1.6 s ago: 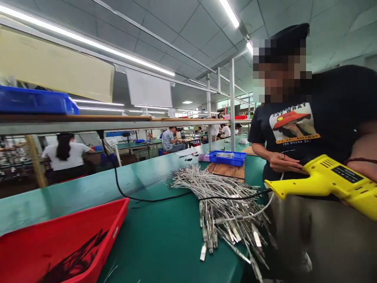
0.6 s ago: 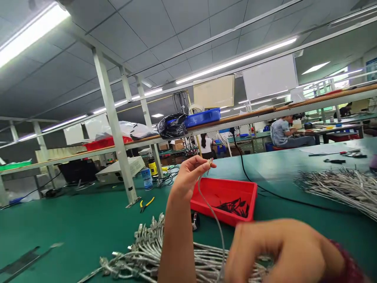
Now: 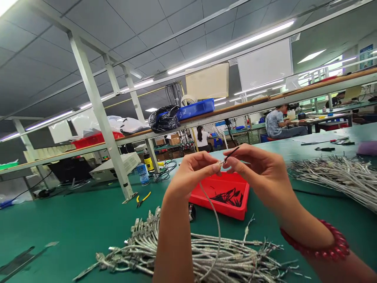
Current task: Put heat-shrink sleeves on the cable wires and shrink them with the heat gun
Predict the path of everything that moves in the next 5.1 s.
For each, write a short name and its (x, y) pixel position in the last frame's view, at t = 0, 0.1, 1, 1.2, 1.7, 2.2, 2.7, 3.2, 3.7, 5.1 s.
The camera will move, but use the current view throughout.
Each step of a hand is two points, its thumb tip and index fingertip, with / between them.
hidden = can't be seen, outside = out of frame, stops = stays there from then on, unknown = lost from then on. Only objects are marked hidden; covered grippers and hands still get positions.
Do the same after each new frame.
grey braided cable: (216, 215) (217, 216) (222, 217) (224, 218) (217, 216) (220, 220) (223, 221) (225, 222) (227, 221) (221, 218)
black heat-shrink sleeve: (232, 152) (232, 151) (223, 154) (225, 156) (222, 151) (219, 154) (232, 155) (233, 156) (234, 154) (225, 151)
left hand: (224, 168)/(216, 166) (224, 167)/(217, 166) (222, 163)/(215, 169) (224, 165)/(218, 170) (220, 166)/(225, 159) (216, 167)/(222, 157) (224, 175)/(231, 164) (225, 177)/(232, 163) (228, 175)/(235, 162) (220, 160)/(213, 169)
right hand: (224, 164)/(226, 159) (224, 162)/(227, 160) (216, 169)/(220, 165) (217, 170)/(225, 170) (225, 167)/(225, 169) (228, 161)/(229, 165) (226, 162)/(232, 164) (228, 159)/(233, 164) (231, 157)/(232, 161) (213, 169)/(210, 175)

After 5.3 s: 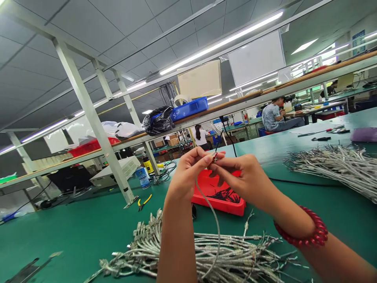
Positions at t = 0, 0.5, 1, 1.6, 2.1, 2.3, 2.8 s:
grey braided cable: (215, 216) (217, 216) (220, 218) (221, 218) stops
left hand: (213, 154)/(205, 161) (208, 152)/(202, 159) (221, 153)/(214, 160) (224, 155)/(224, 155) (228, 160)/(227, 157) stops
right hand: (210, 168)/(211, 181) (219, 150)/(219, 151) (219, 155)/(219, 157) (227, 146)/(226, 150) (227, 146)/(228, 150) (228, 146)/(228, 151) (227, 150)/(229, 151)

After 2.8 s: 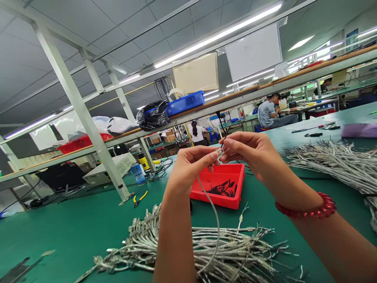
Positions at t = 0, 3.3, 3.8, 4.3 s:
grey braided cable: (216, 214) hidden hidden (226, 225)
right hand: (222, 143)/(224, 144) (272, 108)/(258, 112) (273, 112)/(262, 119) (269, 115)/(254, 122)

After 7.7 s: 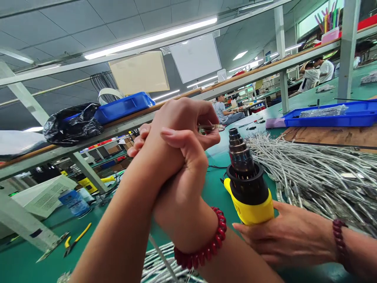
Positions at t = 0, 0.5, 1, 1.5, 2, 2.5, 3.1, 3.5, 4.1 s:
grey braided cable: hidden hidden (86, 274) outside (96, 257) outside (92, 276) (95, 275) (101, 270)

